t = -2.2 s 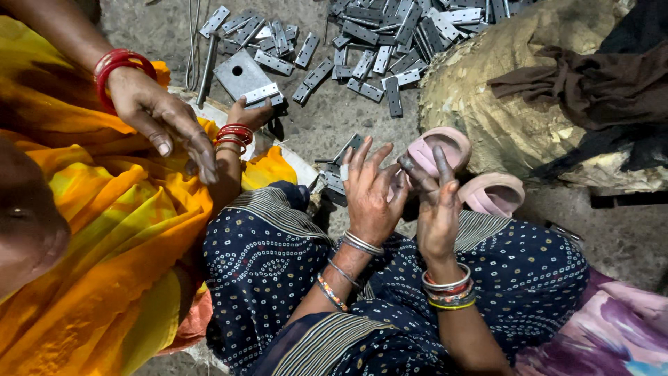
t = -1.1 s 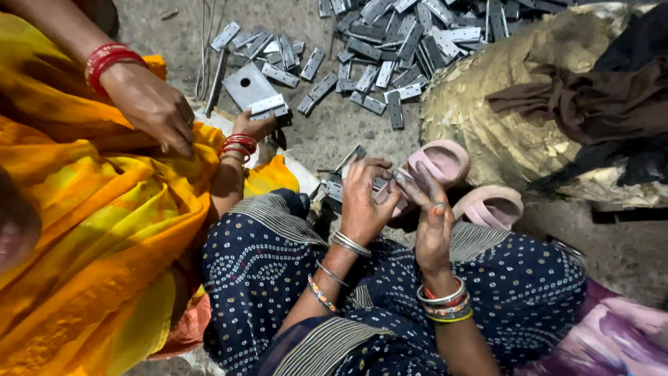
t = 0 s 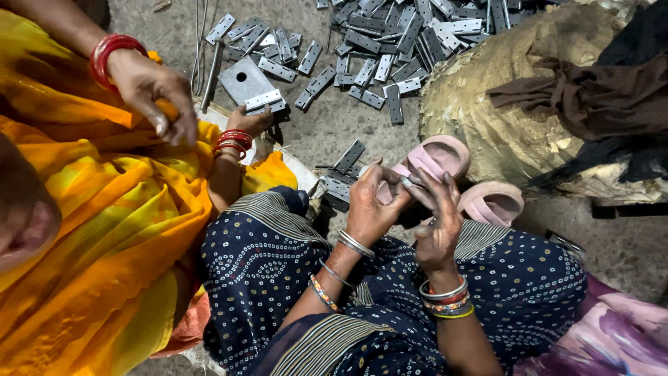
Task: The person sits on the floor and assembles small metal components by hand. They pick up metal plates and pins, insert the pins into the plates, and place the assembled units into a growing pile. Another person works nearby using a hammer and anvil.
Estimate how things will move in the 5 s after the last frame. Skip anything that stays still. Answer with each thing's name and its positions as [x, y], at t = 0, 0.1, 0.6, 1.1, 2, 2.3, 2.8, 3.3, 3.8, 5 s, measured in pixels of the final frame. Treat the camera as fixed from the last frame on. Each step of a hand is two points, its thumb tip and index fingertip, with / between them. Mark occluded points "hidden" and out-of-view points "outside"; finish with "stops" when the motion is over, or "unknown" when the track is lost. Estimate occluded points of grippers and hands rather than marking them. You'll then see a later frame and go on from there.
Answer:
left hand: [403, 186]/[392, 183] [397, 180]/[387, 178] [396, 177]/[389, 178] [403, 182]/[396, 169] [400, 177]/[387, 163] [396, 178]/[387, 160] [387, 173]/[373, 165] [396, 182]/[387, 174] [402, 184]/[406, 176] [412, 194]/[411, 186]
right hand: [423, 226]/[423, 174] [454, 220]/[419, 188] [491, 198]/[439, 159] [488, 192]/[432, 157] [490, 190]/[428, 164] [419, 194]/[427, 167] [418, 190]/[443, 160] [405, 190]/[423, 169] [422, 187]/[441, 170] [423, 192]/[445, 170]

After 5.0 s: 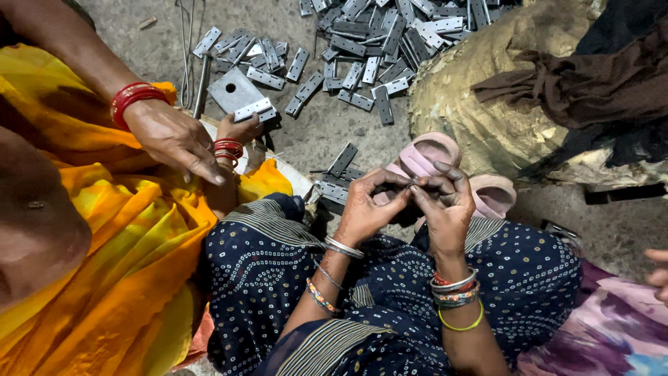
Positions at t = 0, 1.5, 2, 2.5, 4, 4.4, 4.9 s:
left hand: [405, 191]/[404, 184] [400, 186]/[395, 175] [397, 185]/[396, 164] [399, 189]/[400, 157] [409, 188]/[409, 184] [403, 185]/[403, 189] [413, 188]/[415, 183]
right hand: [417, 189]/[436, 166] [409, 189]/[424, 170] [406, 190]/[424, 167] [409, 188]/[429, 168] [421, 192]/[445, 176] [413, 192]/[437, 181] [423, 190]/[439, 175]

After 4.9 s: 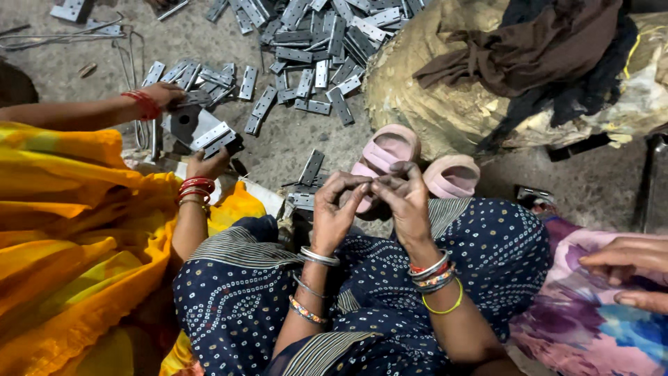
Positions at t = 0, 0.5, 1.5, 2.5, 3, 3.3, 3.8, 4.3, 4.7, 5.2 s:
left hand: [365, 187]/[366, 181] [356, 180]/[355, 183] [345, 173]/[354, 180] [347, 177]/[348, 185] [331, 169]/[343, 177] [323, 168]/[342, 173] [341, 176]/[351, 177] [351, 180]/[357, 178] [351, 181]/[356, 178] [345, 179]/[349, 174]
right hand: [378, 185]/[391, 168] [373, 188]/[376, 166] [395, 172]/[395, 165] [476, 159]/[484, 152] [469, 159]/[473, 152] [464, 159]/[467, 152] [459, 160]/[462, 153] [456, 158]/[457, 153] stops

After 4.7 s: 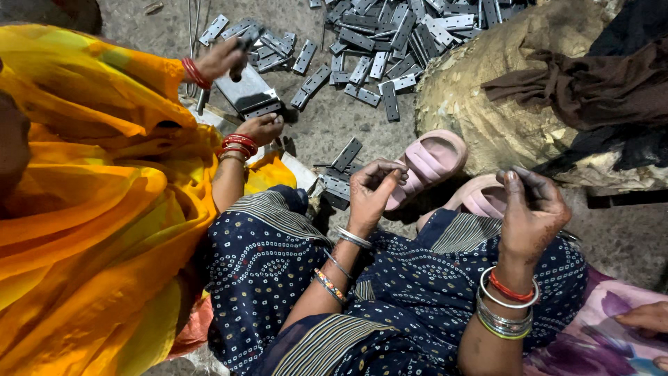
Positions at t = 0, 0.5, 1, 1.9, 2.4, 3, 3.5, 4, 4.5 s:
grey metal hinge: [367, 96] [367, 96] [367, 96] [367, 96] [358, 92] [355, 109] [356, 113] [363, 74] [360, 106]
left hand: [397, 173]/[403, 171] [391, 169]/[396, 166] [284, 99]/[286, 98] [284, 107]/[285, 105] [289, 110]/[291, 107] [292, 109]/[295, 108] [291, 111]/[293, 109] [292, 109]/[293, 108] [313, 111]/[317, 111]
right hand: [511, 175]/[514, 169] [508, 173]/[511, 168] [447, 106]/[451, 98] [365, 101]/[364, 91] [363, 102]/[365, 93] [365, 122]/[363, 99] [364, 119]/[364, 109] [363, 83]/[368, 62] [365, 117]/[369, 98]

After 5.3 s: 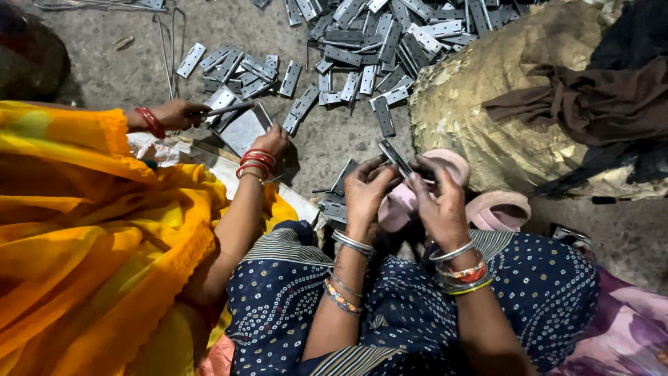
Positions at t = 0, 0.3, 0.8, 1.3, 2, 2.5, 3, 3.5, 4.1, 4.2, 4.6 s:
grey metal hinge: [396, 159] [397, 162] [398, 163] [400, 165] [399, 171] [389, 170] [402, 180] [402, 181] [399, 187] [401, 187] [395, 181]
left hand: [391, 169]/[387, 158] [397, 174]/[388, 158] [402, 176]/[391, 160] [404, 180]/[394, 162] [397, 187]/[394, 166] [394, 179]/[387, 168] [402, 186]/[396, 178] [399, 187]/[395, 176] [395, 192]/[392, 183] [395, 193]/[392, 182] [391, 183]/[385, 168]
right hand: [413, 178]/[417, 157] [411, 181]/[416, 165] [408, 183]/[414, 171] [406, 186]/[412, 171] [403, 189]/[406, 181] [398, 191]/[403, 175] [405, 198]/[411, 184] [402, 196]/[399, 182] [402, 200]/[399, 189] [404, 201]/[402, 192] [401, 194]/[402, 181]

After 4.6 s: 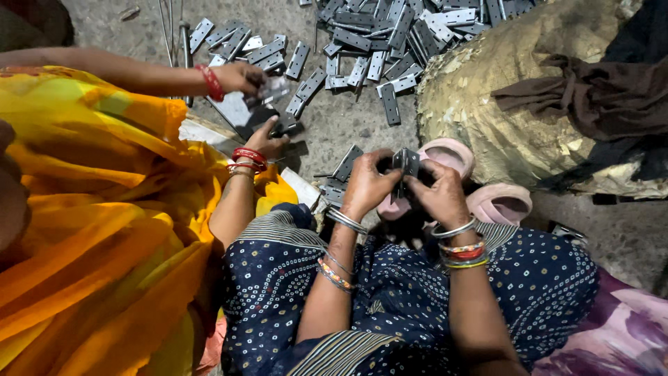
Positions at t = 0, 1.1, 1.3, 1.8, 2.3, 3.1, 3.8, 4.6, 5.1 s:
grey metal hinge: [404, 167] [409, 165] [409, 167] [415, 169] [415, 182] [405, 167] [401, 170] [361, 106] [359, 111]
left hand: [400, 169]/[394, 153] [406, 170]/[399, 164] [406, 173]/[397, 166] [406, 176]/[401, 164] [409, 185]/[414, 175] [405, 169]/[403, 160] [392, 167]/[374, 146] [302, 124]/[303, 123] [306, 122]/[307, 125]
right hand: [409, 180]/[410, 168] [407, 179]/[406, 167] [407, 182]/[405, 168] [412, 184]/[409, 165] [420, 194]/[418, 173] [409, 178]/[414, 166] [407, 168]/[406, 158] [367, 113]/[367, 103] [367, 112]/[366, 101]

